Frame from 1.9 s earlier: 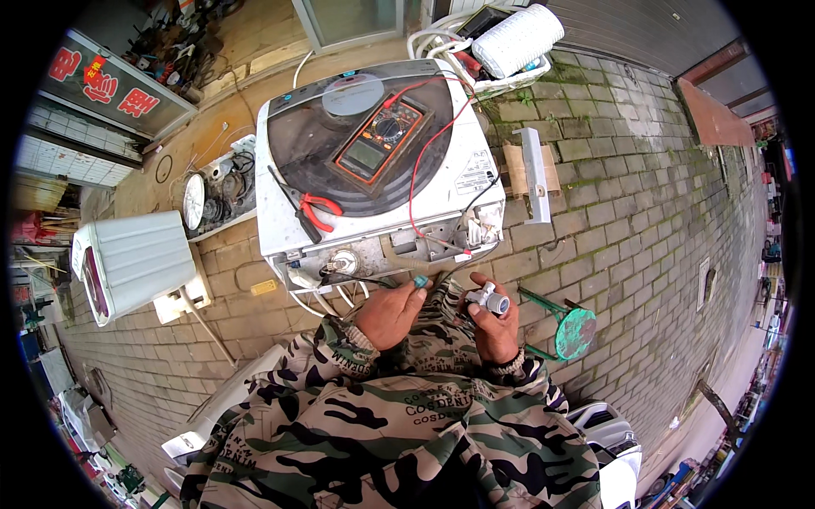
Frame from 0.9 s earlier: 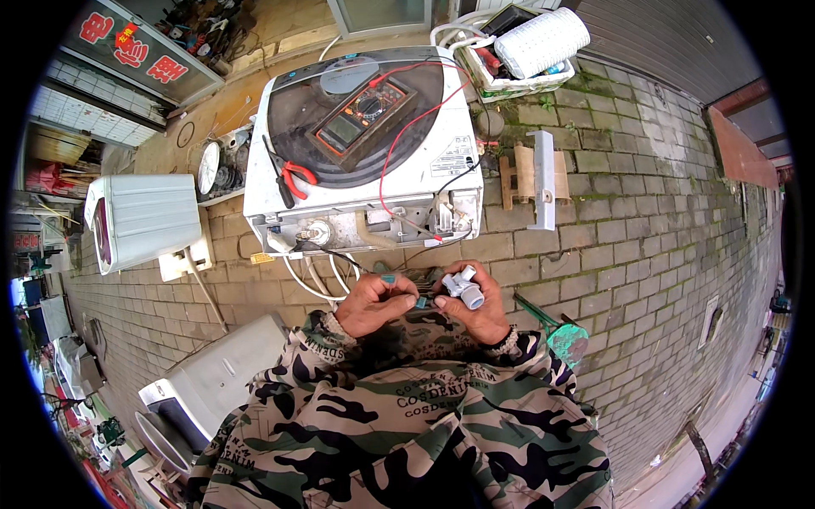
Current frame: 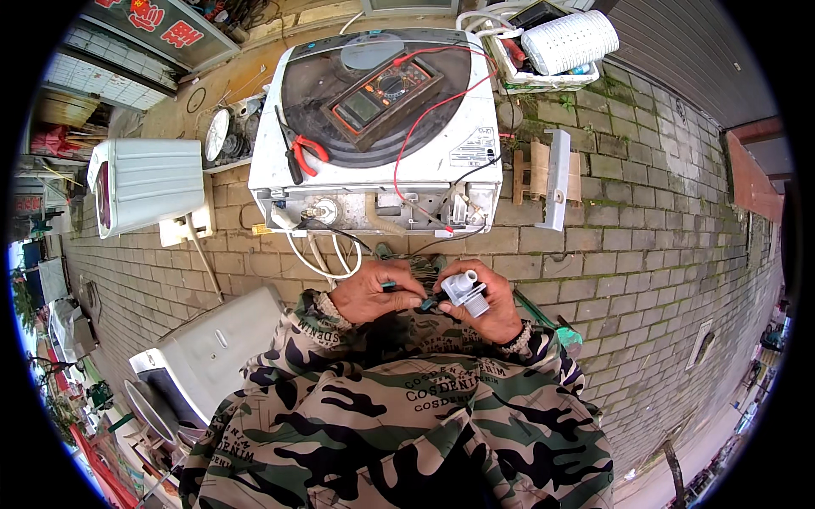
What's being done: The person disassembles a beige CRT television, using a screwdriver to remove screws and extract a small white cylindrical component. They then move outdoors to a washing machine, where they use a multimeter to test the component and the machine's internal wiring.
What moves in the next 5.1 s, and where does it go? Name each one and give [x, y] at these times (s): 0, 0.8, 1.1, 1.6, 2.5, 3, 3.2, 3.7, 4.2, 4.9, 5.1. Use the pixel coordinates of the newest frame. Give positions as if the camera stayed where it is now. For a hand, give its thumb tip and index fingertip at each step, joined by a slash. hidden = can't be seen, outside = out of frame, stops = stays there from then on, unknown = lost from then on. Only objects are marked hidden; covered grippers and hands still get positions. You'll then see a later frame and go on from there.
white plastic inlet valve: [465, 293] [464, 280] [445, 288] [444, 293] [476, 255] [474, 254] [480, 253] [486, 251] [479, 259] [460, 254] [460, 253]
wire lead with teal connectors: [427, 304] [426, 287] [406, 294] [407, 296] [398, 240] [413, 276] [383, 252] [300, 244] [310, 248] [408, 277] [407, 273]
left hand: [419, 303]/[423, 297] [415, 283]/[419, 282] [398, 287]/[405, 289] [399, 287]/[406, 289] [398, 253]/[408, 247] [425, 290]/[410, 288] [398, 260]/[408, 248] [298, 245]/[330, 237] [315, 250]/[319, 247] [400, 286]/[412, 272] [401, 282]/[411, 265]
right hand: [441, 308]/[445, 274] [437, 295]/[447, 262] [423, 306]/[428, 270] [419, 309]/[425, 272] [460, 268]/[457, 253] [458, 270]/[457, 258] [465, 264]/[465, 258] [471, 260]/[473, 257] [461, 270]/[469, 257] [454, 272]/[450, 269] [452, 271]/[450, 267]

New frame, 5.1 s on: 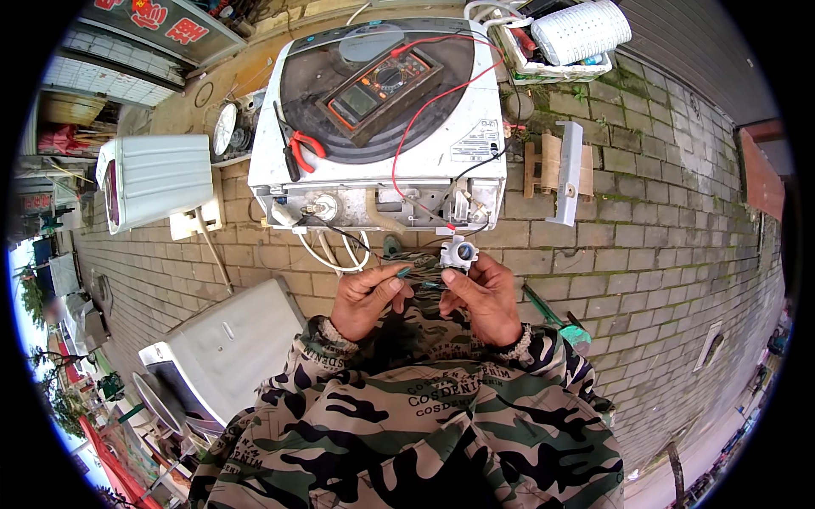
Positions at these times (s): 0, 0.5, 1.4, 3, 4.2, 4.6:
white plastic inlet valve: [458, 255] [458, 255] [440, 255] [450, 240] [437, 248] [416, 250]
wire lead with teal connectors: [404, 274] [402, 280] [407, 282] [421, 278] [413, 250] hidden
left hand: [396, 283]/[408, 266] [392, 288]/[402, 273] [396, 291]/[401, 281] [407, 298]/[410, 285] [398, 243]/[407, 229] [391, 240]/[403, 228]
right hand: [449, 273]/[448, 269] [447, 274]/[450, 270] [429, 275]/[431, 266] [451, 256]/[443, 252] [429, 268]/[436, 251] [419, 267]/[427, 248]

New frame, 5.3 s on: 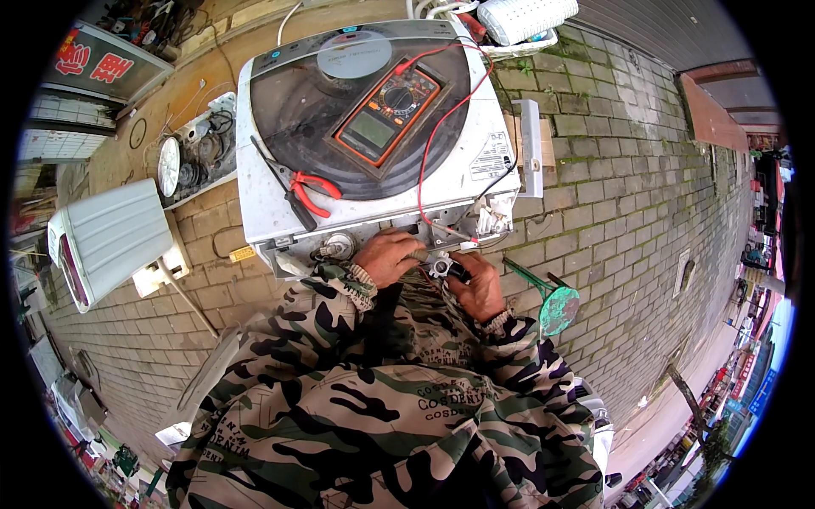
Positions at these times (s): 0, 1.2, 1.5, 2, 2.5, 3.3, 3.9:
right hand: [454, 279]/[452, 256] [448, 283]/[447, 270] [446, 286]/[442, 270] [446, 287]/[445, 259] [454, 271]/[450, 256] [448, 275]/[449, 259] [440, 280]/[436, 268]

